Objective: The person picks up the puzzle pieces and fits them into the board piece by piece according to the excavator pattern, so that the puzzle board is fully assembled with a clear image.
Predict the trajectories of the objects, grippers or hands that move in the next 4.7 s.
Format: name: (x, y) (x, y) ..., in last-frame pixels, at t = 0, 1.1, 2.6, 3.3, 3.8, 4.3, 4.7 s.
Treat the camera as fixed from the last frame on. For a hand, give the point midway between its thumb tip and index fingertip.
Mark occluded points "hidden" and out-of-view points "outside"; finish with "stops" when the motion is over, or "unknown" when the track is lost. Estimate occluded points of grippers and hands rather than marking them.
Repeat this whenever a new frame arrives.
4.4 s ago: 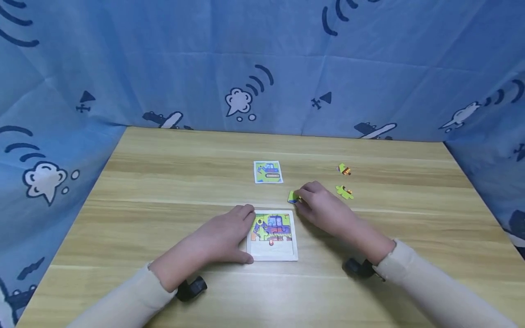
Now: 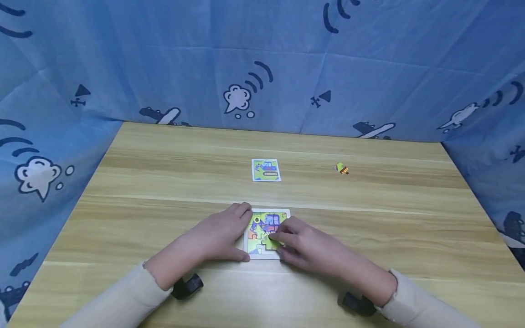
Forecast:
green and orange striped puzzle piece: (342, 169) (342, 169) (341, 167) (340, 166) (321, 181) (290, 230) (285, 246)
right hand: (283, 244) (278, 249) (349, 173) (348, 169) (332, 183) (299, 230) (293, 249)

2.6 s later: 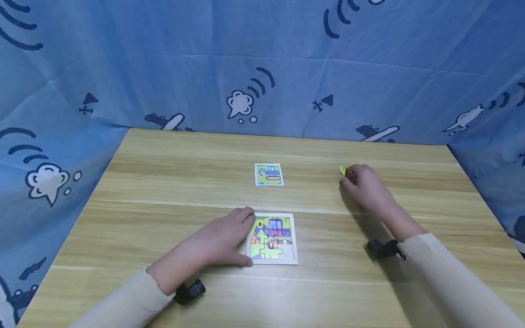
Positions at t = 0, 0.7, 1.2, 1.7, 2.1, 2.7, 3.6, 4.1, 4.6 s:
white-framed excavator puzzle board: (272, 239) (272, 239) (272, 239) (272, 239) (272, 239) (272, 239) (267, 218) stops
green and orange striped puzzle piece: (344, 170) (343, 169) (323, 185) (293, 234) (287, 251) (285, 251) hidden hidden hidden
left hand: (265, 239) (264, 238) (264, 239) (264, 239) (264, 239) (264, 239) (260, 218) (261, 214) (261, 213)
right hand: (352, 176) (352, 172) (335, 187) (302, 234) (296, 253) (293, 253) (290, 220) (290, 216) (291, 216)

